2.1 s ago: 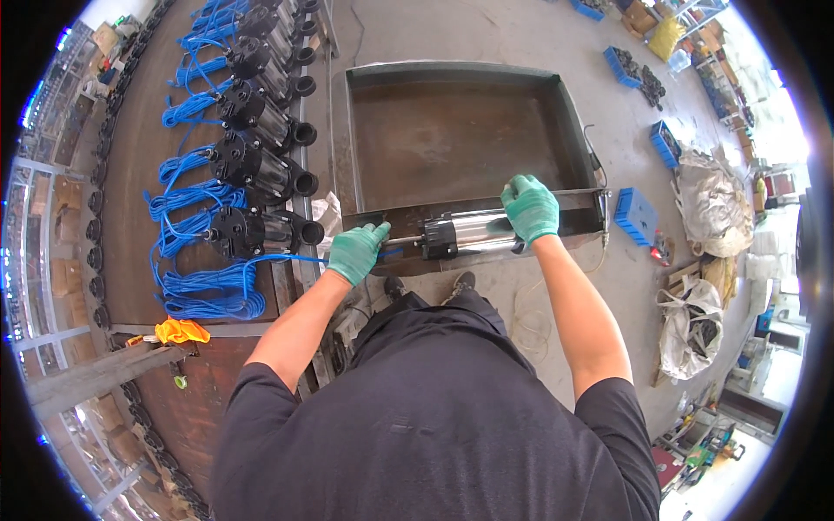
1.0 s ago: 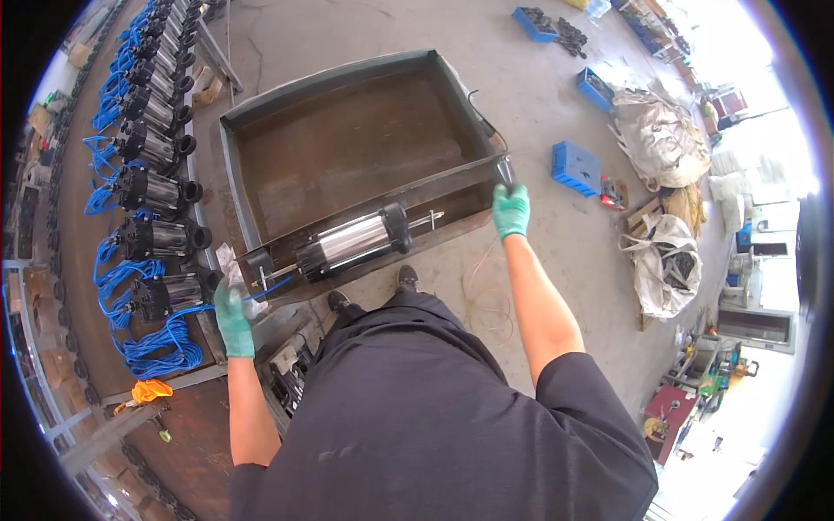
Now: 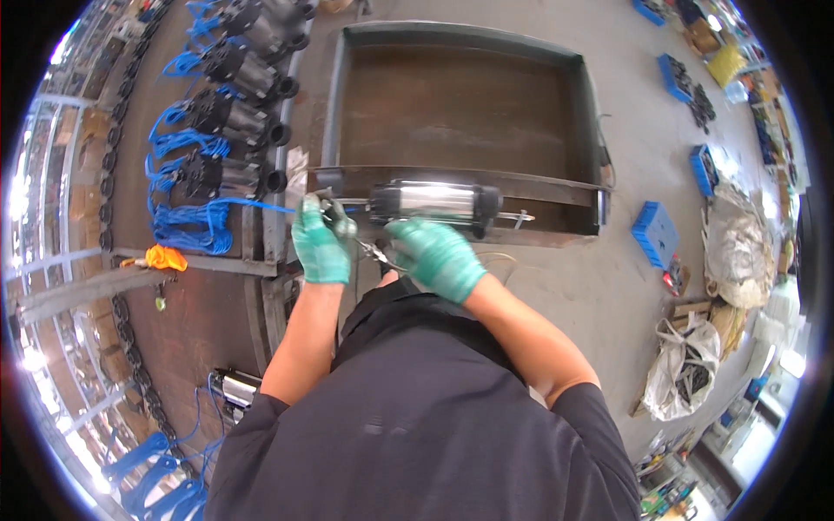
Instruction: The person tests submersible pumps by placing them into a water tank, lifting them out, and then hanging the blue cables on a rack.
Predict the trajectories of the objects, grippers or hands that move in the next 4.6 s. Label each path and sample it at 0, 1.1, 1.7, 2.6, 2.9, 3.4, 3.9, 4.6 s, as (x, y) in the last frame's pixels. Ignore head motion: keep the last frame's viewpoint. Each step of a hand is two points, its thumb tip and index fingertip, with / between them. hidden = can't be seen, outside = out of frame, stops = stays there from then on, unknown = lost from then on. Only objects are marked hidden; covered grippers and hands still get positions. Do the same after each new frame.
steel and black submersible pump: (435, 206) (440, 210) (435, 206) (438, 205) (438, 205) (442, 206) (512, 132) (450, 135)
coiled blue cable: (193, 234) (193, 234) (193, 234) (193, 234) (193, 234) (193, 234) (228, 238) (239, 218)
metal T-handle fitting: (349, 201) (356, 210) (349, 204) (344, 202) (344, 202) (344, 202) (426, 105) (386, 134)
metal air chuck with hose: (370, 249) (318, 254) (329, 244) (609, 219) (606, 212) (606, 222) stops
left hand: (310, 192)/(328, 199) (321, 182)/(328, 199) (300, 191)/(310, 199) (339, 225)/(334, 215) (295, 213)/(292, 199) (274, 230)/(275, 218) (349, 169)/(351, 158) (373, 143)/(362, 157)
right hand: (399, 254)/(395, 230) (470, 178)/(473, 177) (471, 190)/(471, 177) (605, 245)/(607, 240) (597, 212)/(606, 199) (493, 192)/(488, 184) (560, 127)/(560, 121) (480, 129)/(483, 112)

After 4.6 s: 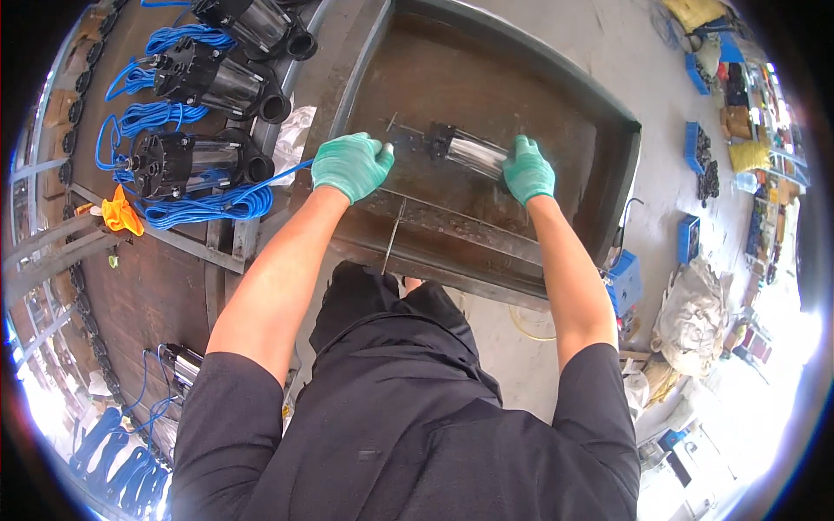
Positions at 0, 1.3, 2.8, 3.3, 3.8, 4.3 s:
coiled blue cable: (208, 208) (226, 214) stops
left hand: (389, 146)/(371, 156) (375, 133)/(354, 146) (366, 130)/(347, 142) stops
right hand: (509, 160)/(518, 142) (579, 214)/(578, 223) stops

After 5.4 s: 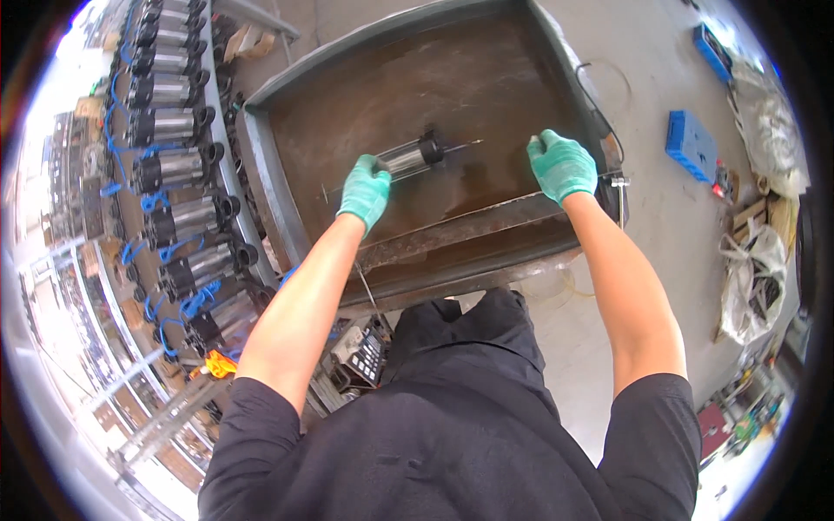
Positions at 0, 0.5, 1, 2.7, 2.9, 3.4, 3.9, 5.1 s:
steel and black submersible pump: (401, 162) (420, 158) (410, 169) (342, 218) (324, 270) (392, 289) (411, 259) (420, 267)
metal T-handle fitting: (331, 191) hidden hidden hidden (239, 305) (309, 340) hidden (338, 295)
metal T-handle fitting with valve tip: (463, 146) (465, 151) (458, 167) (420, 224) (411, 243) (484, 252) (497, 230) hidden
left hand: (384, 171)/(382, 167) (421, 150)/(415, 149) (401, 167)/(390, 166) (333, 212)/(313, 229) (351, 264)/(329, 284) (457, 280)/(439, 281) (346, 300)/(318, 278) (339, 299)/(326, 273)
right hand: (537, 137)/(546, 148) (534, 139)/(540, 150) (533, 139)/(538, 147) (467, 187)/(470, 169) (423, 254)/(419, 228) (485, 265)/(479, 248) (496, 247)/(493, 234) (451, 239)/(453, 228)

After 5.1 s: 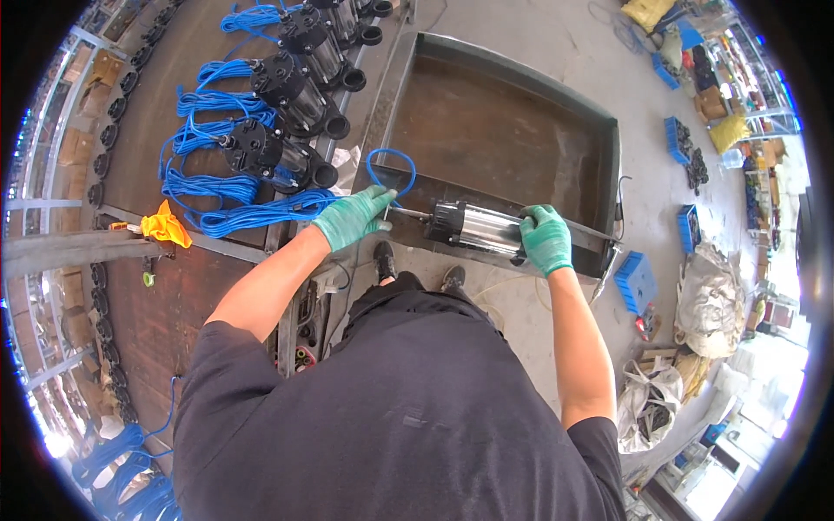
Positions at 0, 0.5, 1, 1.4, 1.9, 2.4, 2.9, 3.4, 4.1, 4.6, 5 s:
metal T-handle fitting: (405, 212) (407, 215) (403, 213) (406, 215) (404, 213) (404, 214) (404, 214) (403, 213) (362, 176) (347, 134) (369, 181)
left hand: (385, 221)/(394, 191) (390, 211)/(382, 206) (393, 199)/(393, 213) (379, 232)/(390, 208) (395, 197)/(394, 204) (397, 199)/(398, 206) (376, 227)/(391, 202) (387, 203)/(390, 195) (344, 183)/(347, 183) (333, 146)/(337, 146) (354, 177)/(356, 178)

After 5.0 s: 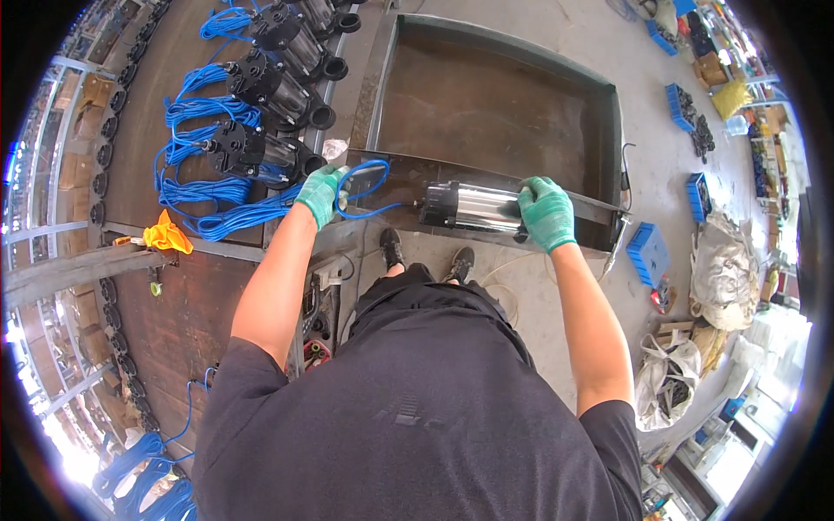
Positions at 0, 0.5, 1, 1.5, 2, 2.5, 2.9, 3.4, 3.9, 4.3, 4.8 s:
coiled blue cable: (248, 216) (259, 215) (271, 211) stops
metal T-handle fitting with valve tip: hidden hidden (551, 225) (547, 224) (550, 225) (550, 225) (541, 222) (546, 224) (548, 226) (542, 225) (589, 225)
left hand: (347, 167)/(349, 167) (366, 168)/(364, 149) (443, 230)/(441, 182) (441, 231)/(438, 181) stops

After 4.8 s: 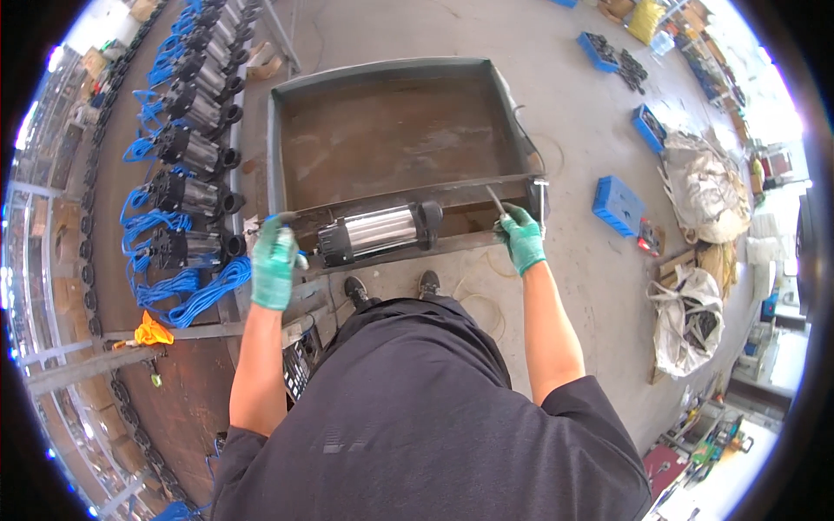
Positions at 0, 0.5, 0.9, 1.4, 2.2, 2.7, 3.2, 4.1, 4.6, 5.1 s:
steel and black submersible pump: (380, 232) (461, 212) (458, 211) (446, 210) (444, 215) (442, 216) (395, 227) (408, 217) (399, 220) (258, 356)
coiled blue cable: (211, 292) (216, 288) (214, 291) (213, 288) (212, 288) (214, 291) (205, 293) (240, 289) (225, 403) outside
metal T-handle fitting with valve tip: (498, 204) (539, 201) (536, 203) (536, 203) (536, 203) (536, 203) (536, 203) hidden hidden hidden
left hand: (289, 230)/(294, 215) (352, 206)/(366, 189) (371, 220)/(379, 208) (340, 216)/(342, 225) (342, 216)/(347, 229) (340, 216)/(345, 227) (264, 238)/(271, 244) (231, 276)/(236, 292) (198, 417)/(198, 394) outside
right hand: (503, 214)/(500, 205) (534, 219)/(539, 212) (503, 215)/(505, 206) (488, 210)/(492, 200) (472, 218)/(475, 208) (477, 218)/(476, 207) (447, 206)/(445, 191) (446, 200)/(443, 185) (442, 204)/(426, 193) (291, 344)/(276, 329)

